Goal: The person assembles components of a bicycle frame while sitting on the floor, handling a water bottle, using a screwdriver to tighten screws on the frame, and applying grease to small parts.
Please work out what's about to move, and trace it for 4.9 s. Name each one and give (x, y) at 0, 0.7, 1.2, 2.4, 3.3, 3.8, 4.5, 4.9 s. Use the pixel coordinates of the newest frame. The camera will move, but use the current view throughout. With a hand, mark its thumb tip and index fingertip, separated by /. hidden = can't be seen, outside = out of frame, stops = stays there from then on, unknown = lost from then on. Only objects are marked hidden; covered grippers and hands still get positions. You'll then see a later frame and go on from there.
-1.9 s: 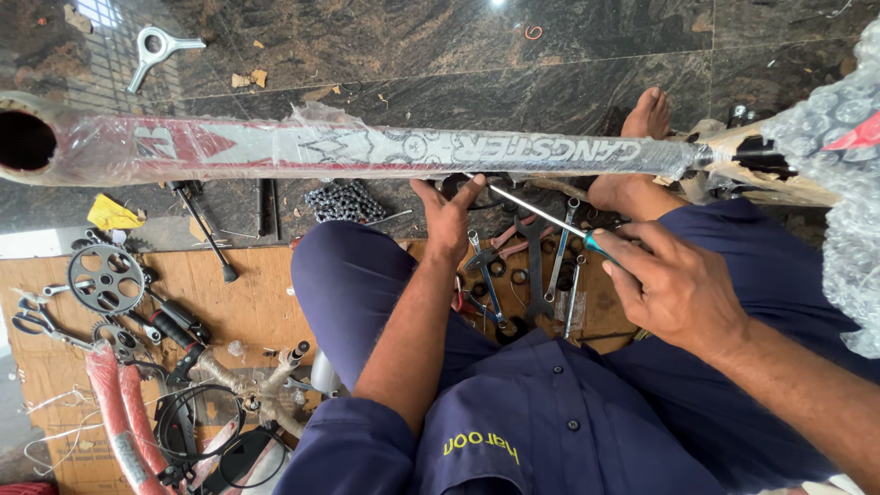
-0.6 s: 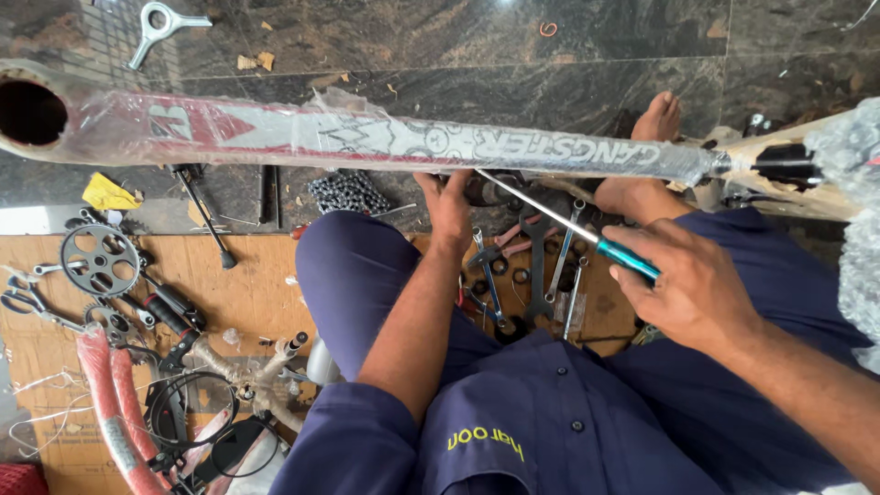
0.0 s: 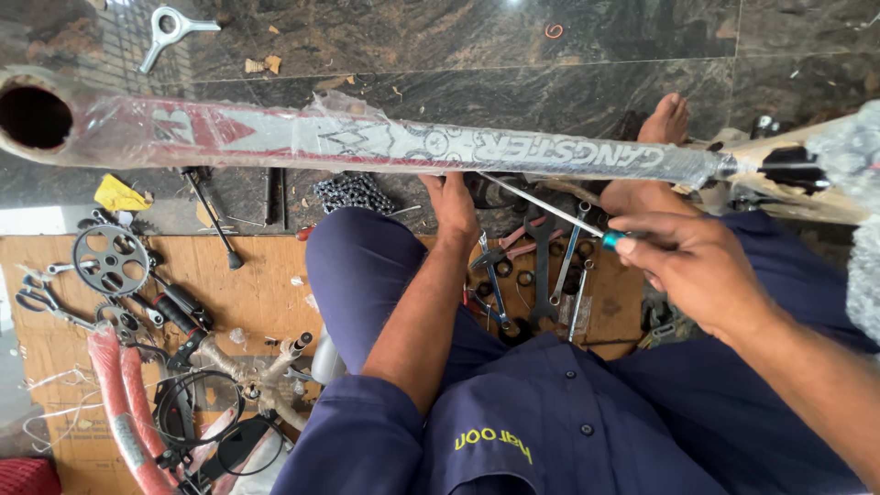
plastic-wrapped red and grey bicycle frame: (413, 143) (405, 148) (398, 133) (398, 149) (383, 155) (375, 161) (376, 141) (376, 175)
teal-handled screwdriver: (598, 234) (581, 242) (598, 226) (601, 226) (606, 227) (602, 229) (595, 228) (607, 232)
left hand: (451, 157)/(420, 153) (441, 159)/(421, 155) (511, 189)/(487, 170) (507, 173)/(491, 163) (504, 171)/(496, 165) (504, 165)/(495, 160) (499, 167)/(488, 160) (495, 174)/(493, 171)
right hand: (617, 254)/(611, 232) (603, 271)/(605, 233) (624, 258)/(610, 233) (621, 258)/(619, 219) (635, 259)/(618, 230) (641, 260)/(612, 232) (614, 237)/(601, 221) (642, 267)/(608, 234)

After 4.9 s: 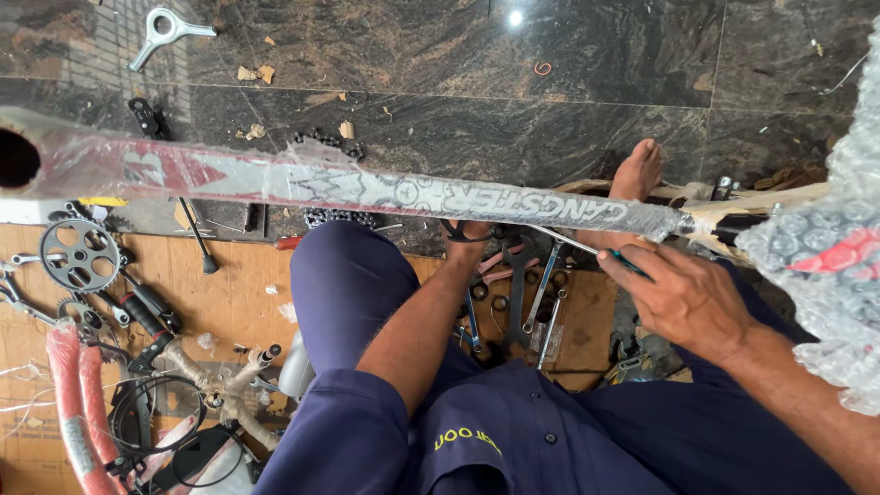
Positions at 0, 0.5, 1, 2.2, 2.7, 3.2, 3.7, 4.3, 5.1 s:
plastic-wrapped red and grey bicycle frame: (392, 193) (394, 192) (399, 179) (451, 107) (451, 107) (451, 107) (451, 107) (451, 107) (515, 131)
teal-handled screwdriver: (605, 254) (604, 258) (602, 254) (571, 268) (588, 292) (609, 321) (609, 321) (609, 321) hidden
grey water bottle with black cap: (294, 368) (294, 368) (294, 368) (294, 368) (286, 293) (297, 297) (483, 181) (478, 166) (503, 174)
left hand: (490, 200)/(488, 197) (490, 213)/(486, 207) (499, 200)/(488, 197) (504, 278)/(497, 258) (337, 265)/(315, 236) (320, 286)/(249, 284) (480, 197)/(408, 183) (465, 217)/(417, 174) (504, 134)/(463, 103)
right hand: (638, 288)/(606, 256) (620, 277)/(613, 253) (621, 283)/(611, 254) (584, 285)/(577, 252) (564, 297)/(549, 277) (582, 272)/(561, 255) (770, 274)/(807, 241) outside outside

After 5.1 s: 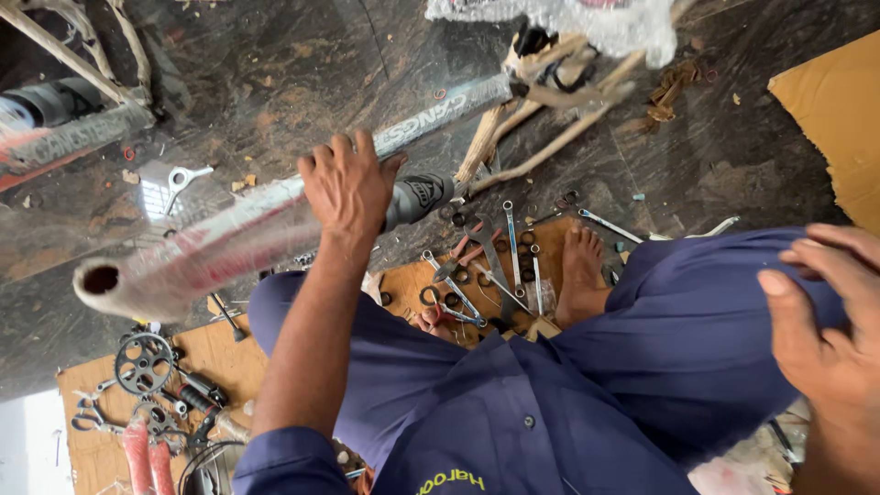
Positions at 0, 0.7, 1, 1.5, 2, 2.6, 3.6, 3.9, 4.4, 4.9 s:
plastic-wrapped red and grey bicycle frame: (351, 172) (498, 206) (750, 59) outside hidden hidden hidden hidden hidden hidden
grey water bottle with black cap: (410, 199) (525, 222) (654, 100) hidden hidden hidden hidden hidden hidden hidden
black bearing cup: hidden hidden hidden hidden hidden hidden (548, 276) (533, 250) (440, 263) (505, 227)
left hand: (403, 165)/(362, 143) (368, 369)/(316, 363) (563, 232)/(492, 186) (665, 57)/outside (475, 197)/(458, 184) (468, 191)/(476, 174) (536, 264)/(544, 247) (530, 244)/(533, 226) (452, 277)/(443, 255) (519, 238)/(512, 223)
right hand: (779, 279)/(804, 263) (771, 266)/(799, 250) (776, 261)/(805, 246) (759, 264)/(774, 249) (780, 272)/(795, 263) (771, 349)/(781, 332) (761, 323)/(787, 316) (690, 365)/(725, 346) (877, 447)/outside outside/(724, 490)

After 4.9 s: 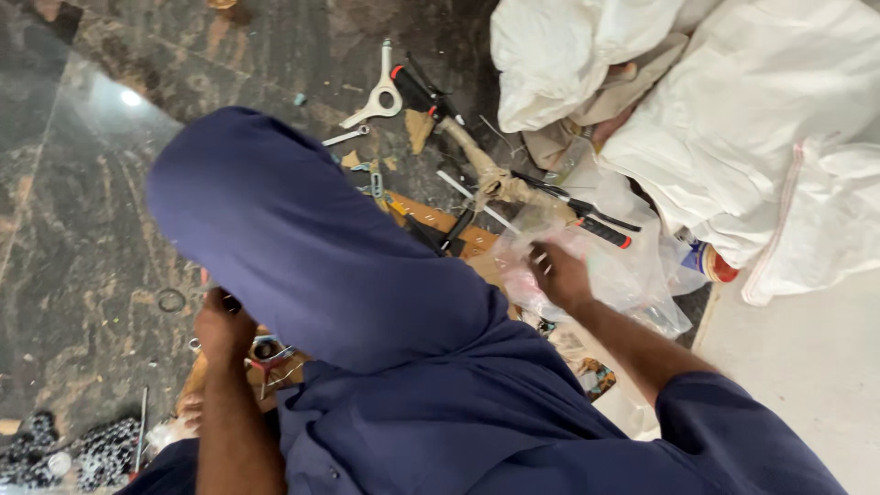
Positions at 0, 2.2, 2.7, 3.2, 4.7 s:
jar of red grease: hidden (649, 242) (658, 263) (72, 159) (301, 248)
black bearing cup: (230, 301) hidden outside outside outside
right hand: (534, 262)/(536, 247) (620, 253)/(680, 222) (580, 203)/(628, 153) (213, 186)/(162, 80) (352, 274)/(345, 251)

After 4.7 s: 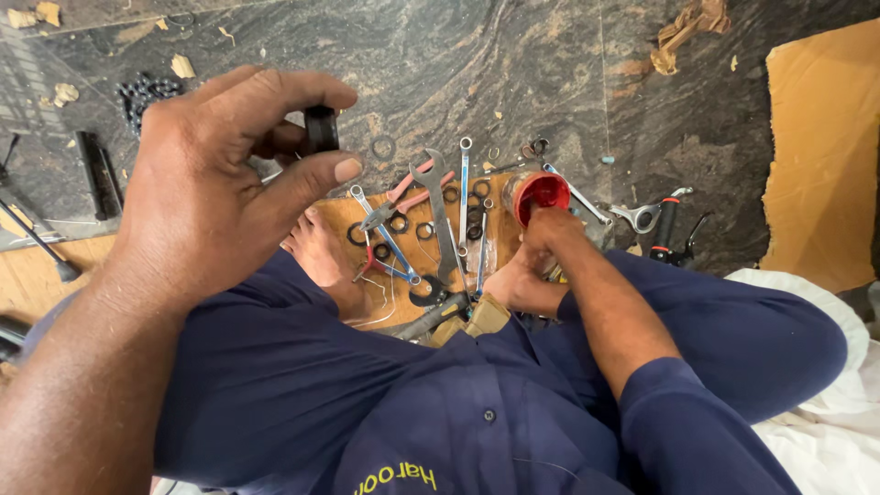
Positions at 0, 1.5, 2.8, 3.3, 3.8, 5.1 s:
jar of red grease: (536, 197) (621, 362) stops
black bearing cup: (320, 131) (637, 344) (637, 373) (636, 388) (648, 400) (638, 391)
left hand: (358, 167)/(343, 94) (566, 221)/(589, 194) (561, 260)/(585, 220) (560, 259)/(572, 217) (562, 253)/(578, 223) (552, 257)/(569, 221)
right hand: (526, 248)/(536, 221) (666, 304)/(619, 215) (568, 317)/(677, 246) (593, 336)/(676, 237) (564, 291)/(665, 259) (578, 323)/(635, 231)

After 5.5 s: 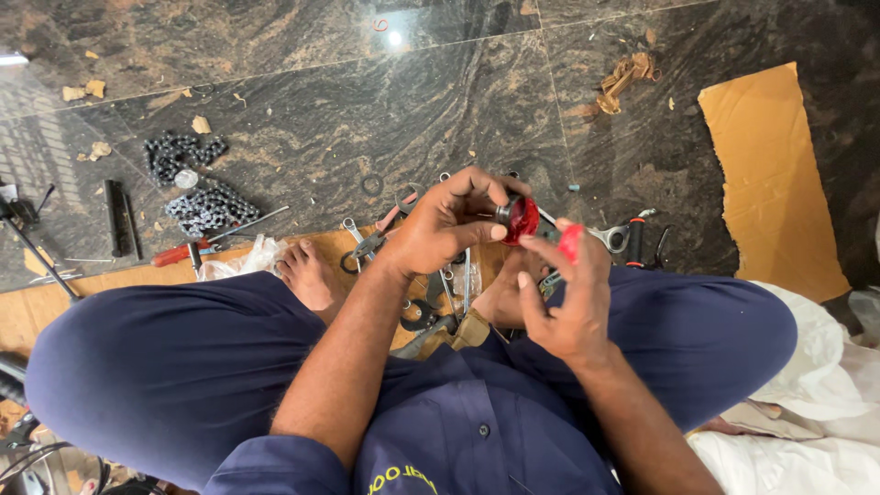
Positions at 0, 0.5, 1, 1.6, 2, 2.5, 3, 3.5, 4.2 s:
black bearing cup: (510, 213) (515, 218) (436, 146) (341, 162) (358, 173) stops
black bearing cup: hidden hidden (458, 237) (458, 237) (475, 206) (504, 153) (532, 176) (548, 190) (543, 184)
left hand: (503, 232)/(501, 205) (497, 235)/(498, 205) (444, 162)/(437, 130) (355, 184)/(351, 163) (476, 244)/(479, 224) (494, 150)/(485, 151) (520, 182)/(529, 159) (535, 202)/(550, 177) (534, 206)/(534, 169)
right hand: (520, 270)/(570, 227) (526, 279)/(570, 208) (539, 251)/(565, 189) (527, 219)/(574, 149) (529, 219)/(576, 147) (542, 223)/(583, 153) (556, 222)/(552, 184) (550, 238)/(590, 196) (555, 245)/(580, 198)

